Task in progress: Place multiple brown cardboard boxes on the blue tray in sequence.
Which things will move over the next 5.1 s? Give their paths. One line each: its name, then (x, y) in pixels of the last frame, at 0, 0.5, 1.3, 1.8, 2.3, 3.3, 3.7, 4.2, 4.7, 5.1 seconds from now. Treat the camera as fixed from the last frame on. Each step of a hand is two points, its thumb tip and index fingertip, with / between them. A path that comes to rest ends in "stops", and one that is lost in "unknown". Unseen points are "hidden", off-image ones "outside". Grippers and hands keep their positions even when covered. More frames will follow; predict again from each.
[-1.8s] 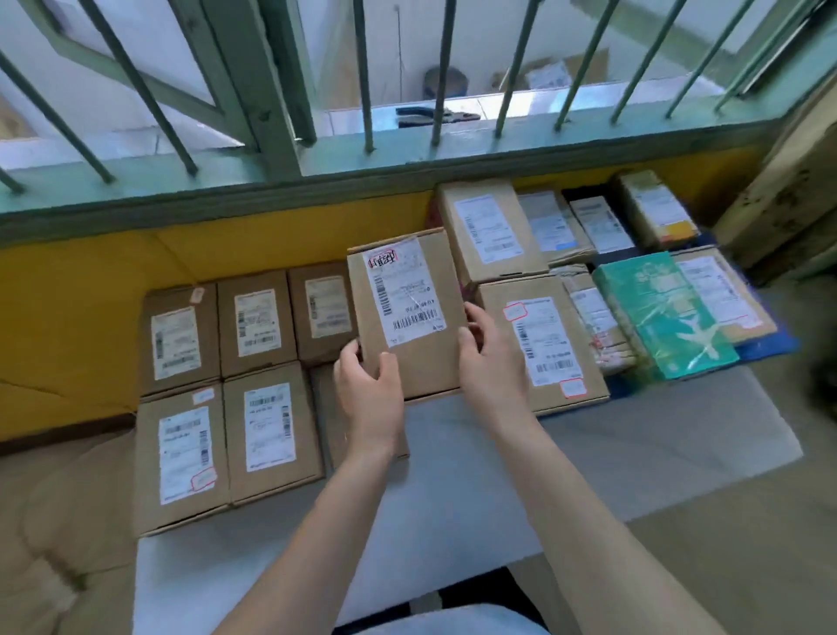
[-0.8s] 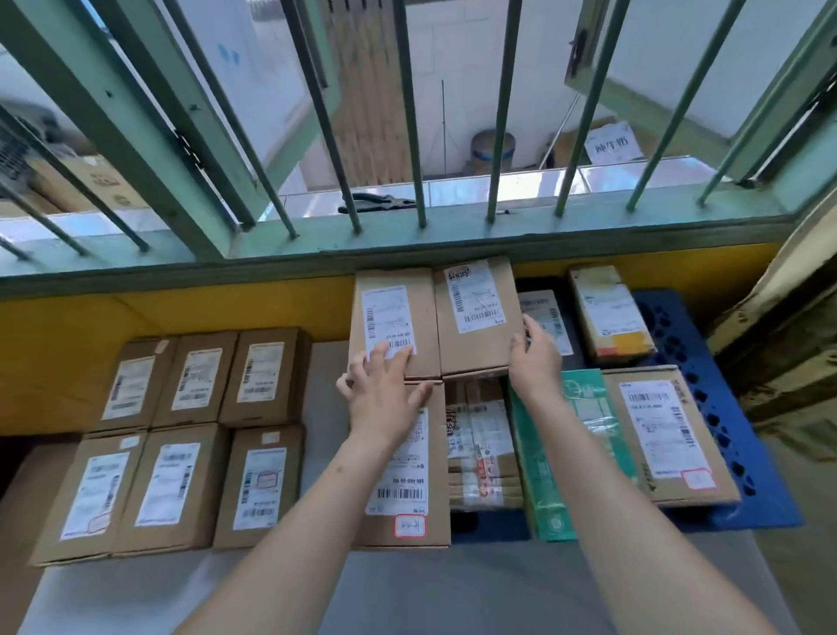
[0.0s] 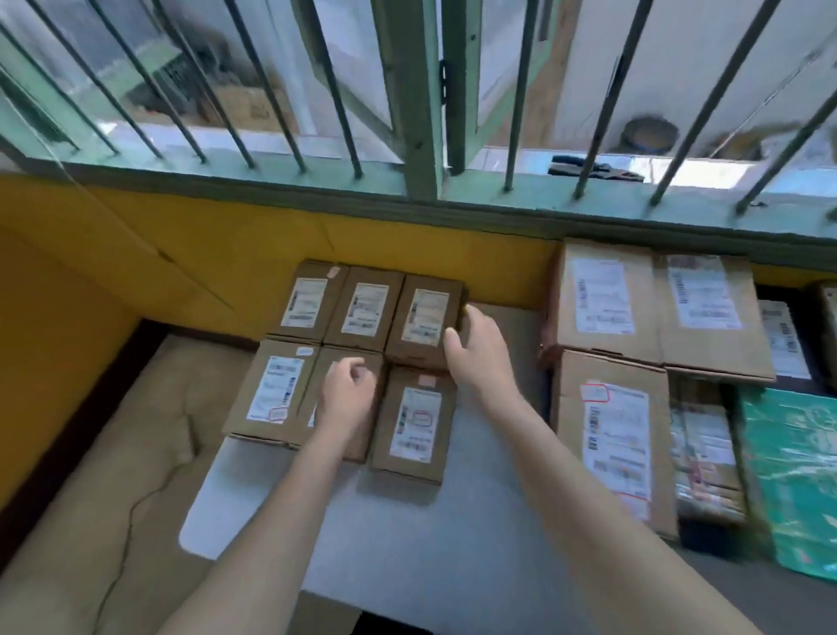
brown cardboard box with red stamp in label centre: (416, 423) (422, 421) (749, 410) (720, 452) (718, 456) (723, 458) (718, 462) (725, 467) stops
brown cardboard box with two red-outlined stickers: (616, 443) (616, 443) (616, 443) (616, 443) (616, 443) (594, 433) (610, 439) (601, 433) stops
left hand: (366, 373)/(363, 364) (404, 448)/(391, 432) (660, 411)/(651, 401) (731, 472)/(703, 445) (702, 471)/(688, 454) (570, 414)/(536, 402) (582, 418)/(556, 412) (589, 420)/(534, 396) (571, 443)/(519, 394) (449, 408)/(429, 380)
right hand: (451, 327)/(463, 304) (432, 453)/(438, 446) outside (801, 504)/(795, 505) (795, 501)/(800, 479) (677, 513)/(720, 447) (663, 535)/(698, 443) (660, 533)/(705, 429) (650, 459)/(672, 399) (478, 348)/(507, 307)

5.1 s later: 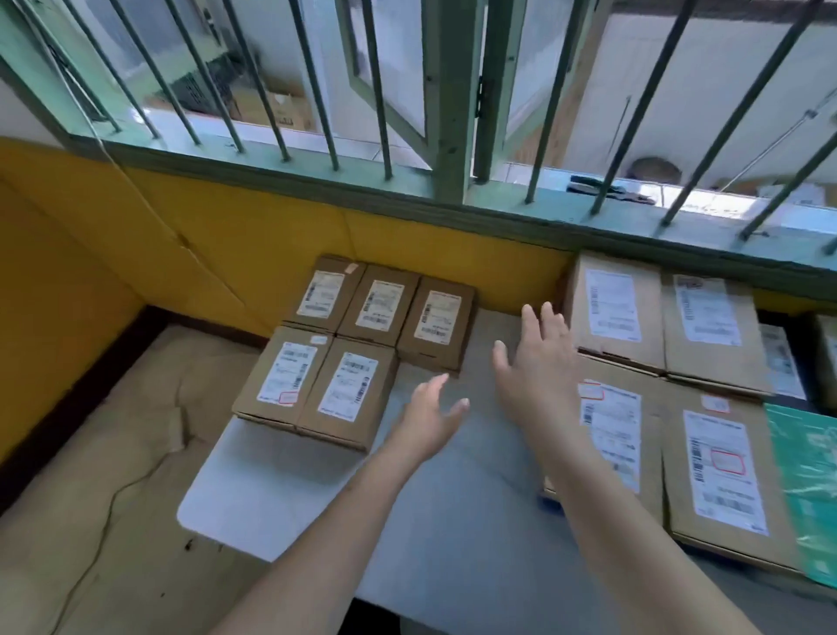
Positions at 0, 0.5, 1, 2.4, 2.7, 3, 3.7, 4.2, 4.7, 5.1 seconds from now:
brown cardboard box with white label: (348, 390) (349, 385) (349, 388) outside outside (834, 347) (831, 345) outside outside (830, 357)
left hand: (464, 397)/(444, 371) (326, 409)/(313, 398) (327, 411)/(313, 404) (783, 382)/(759, 357) (810, 393)/(785, 368) (828, 378)/(790, 362) (805, 371)/(781, 362) (836, 375)/(806, 369) outside/(813, 432) (819, 423)/(803, 393)
right hand: (499, 339)/(528, 303) (350, 412)/(370, 392) (361, 421)/(364, 420) outside outside outside outside outside outside outside

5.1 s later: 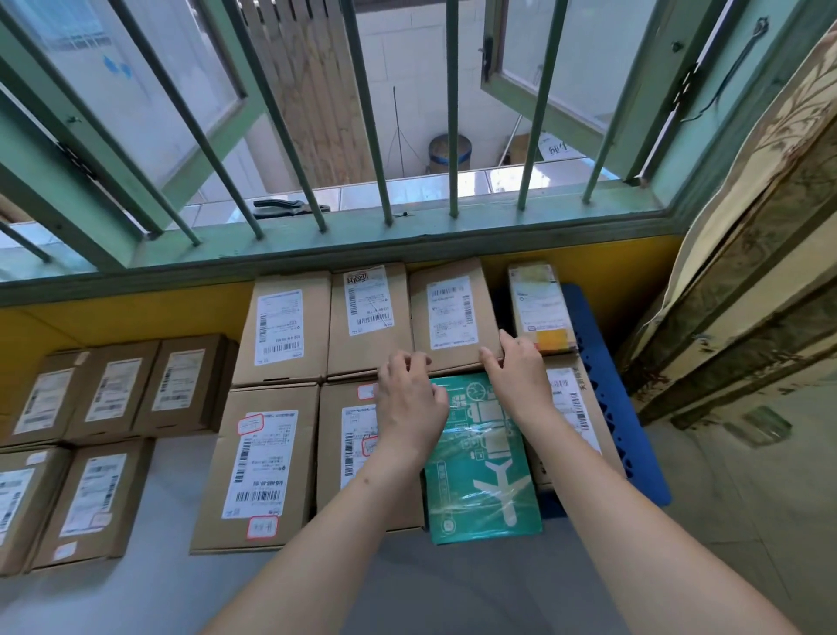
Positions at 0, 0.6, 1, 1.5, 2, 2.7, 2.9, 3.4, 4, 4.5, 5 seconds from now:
brown cardboard box with two red stickers at one end: (93, 501) (93, 501) (93, 501) (86, 501) (116, 507) (228, 351) (402, 343) (508, 407) (473, 446) stops
left hand: (432, 382)/(425, 357) (386, 363)/(380, 331) (134, 410)/(132, 386) (44, 540)/(44, 544) (63, 555)/(68, 568) (154, 414)/(150, 407) (340, 392)/(336, 378) (464, 425)/(455, 417) (426, 467)/(422, 476) (96, 453)/(108, 438) outside
right hand: (485, 346)/(503, 329) (455, 335)/(472, 321) (204, 340)/(230, 309) (77, 499)/(112, 478) (110, 527)/(129, 517) (252, 407)/(259, 364) (441, 391)/(457, 357) (562, 447)/(558, 416) (508, 470)/(525, 447) (177, 386)/(212, 342) outside/(36, 493)

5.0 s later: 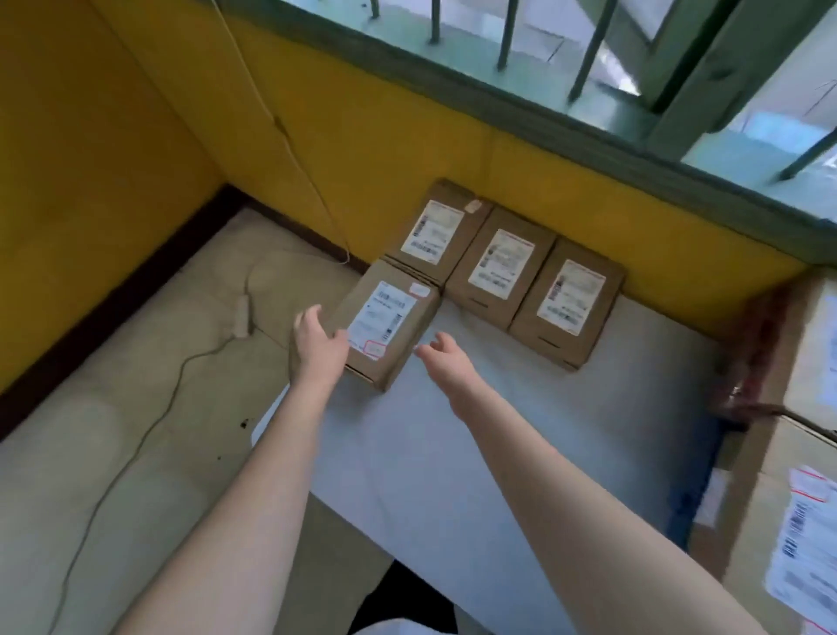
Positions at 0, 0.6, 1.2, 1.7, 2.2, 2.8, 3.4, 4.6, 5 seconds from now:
brown cardboard box with red stamp at label corner: (379, 321) (429, 297) outside outside outside outside stops
brown cardboard box with white label: hidden hidden hidden hidden hidden (515, 394) (390, 323) outside outside
left hand: (336, 335)/(318, 313) (384, 295)/(384, 293) outside outside outside (678, 339)/(660, 316) (376, 324)/(352, 307) outside outside
right hand: (416, 349)/(434, 335) (445, 339)/(449, 326) outside outside outside outside (442, 342)/(450, 332) outside outside

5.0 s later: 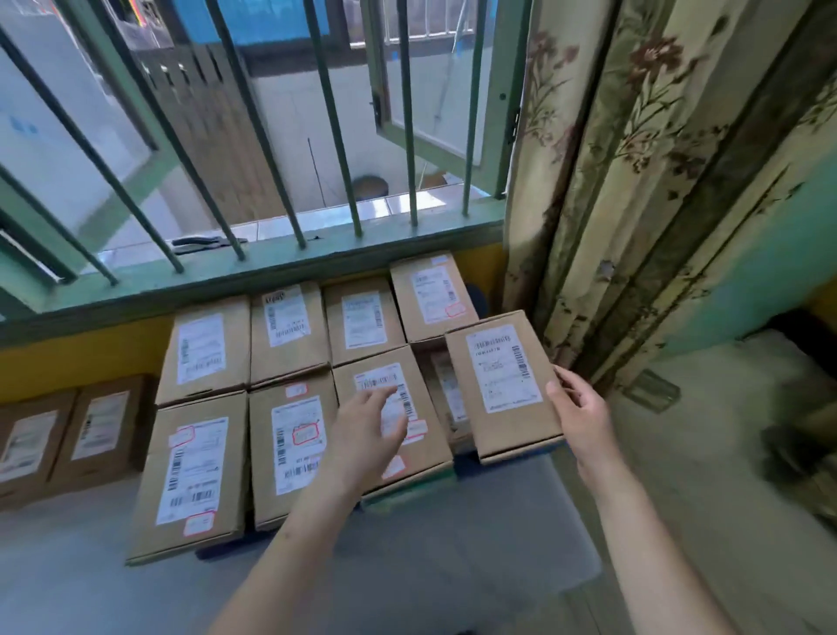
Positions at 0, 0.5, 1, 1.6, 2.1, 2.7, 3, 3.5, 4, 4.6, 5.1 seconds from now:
brown cardboard box with white label: (505, 382) (472, 397) (470, 389) stops
small brown cardboard box with white label: (103, 428) (103, 428) (103, 428) (103, 428) (105, 427) (98, 413) (81, 372) (207, 334) stops
left hand: (403, 413)/(394, 383) (404, 432)/(402, 401) (331, 418)/(315, 379) outside (39, 487)/(45, 480) (39, 473)/(56, 467) outside/(26, 427) (145, 376)/(153, 372) (69, 420)/(77, 409) (66, 485)/(66, 479) (48, 478)/(57, 467)
right hand: (548, 383)/(546, 369) (504, 395)/(501, 381) (439, 348)/(457, 325) outside/(23, 428) (95, 470)/(124, 460) (83, 437)/(109, 419) (69, 400)/(86, 377) (220, 357)/(229, 343) (96, 358)/(132, 328) (115, 456)/(137, 454) (96, 429)/(121, 436)

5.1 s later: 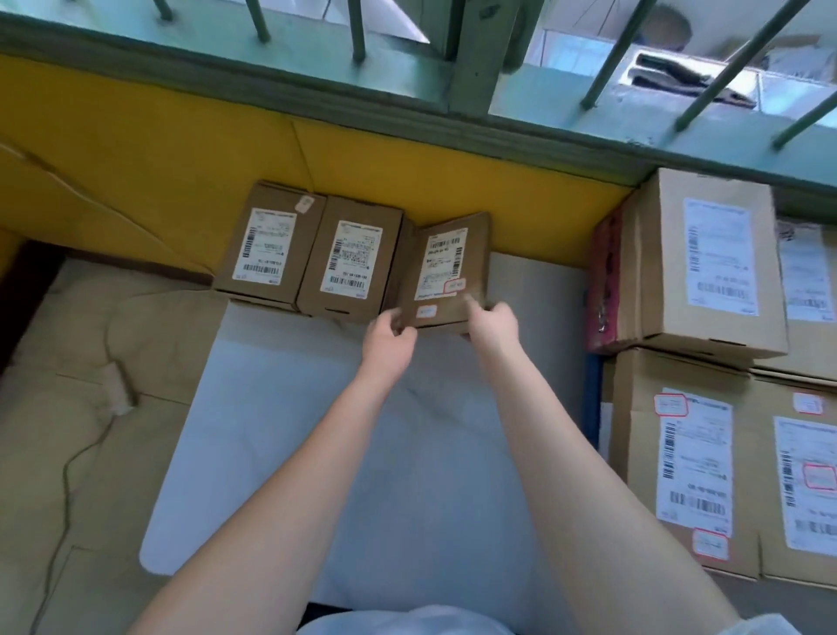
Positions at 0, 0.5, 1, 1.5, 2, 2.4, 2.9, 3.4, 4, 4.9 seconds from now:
flat brown cardboard box with two red stickers: (443, 271) (588, 326) (712, 481) (704, 459) stops
small brown cardboard box with white label: (351, 259) (351, 259) (351, 259) (351, 259) (347, 265) (369, 266) (423, 252) outside outside outside
left hand: (408, 328)/(401, 311) (561, 347)/(529, 307) (679, 493)/(651, 471) (538, 398)/(520, 367) (306, 315)/(290, 300) (329, 318)/(323, 310) (373, 311)/(366, 313) outside outside (680, 401)/(623, 351)
right hand: (468, 296)/(474, 309) (702, 397)/(695, 362) (814, 499)/(797, 480) (736, 411)/(761, 365) (374, 315)/(390, 303) (391, 313)/(393, 311) (470, 314)/(470, 303) outside outside outside

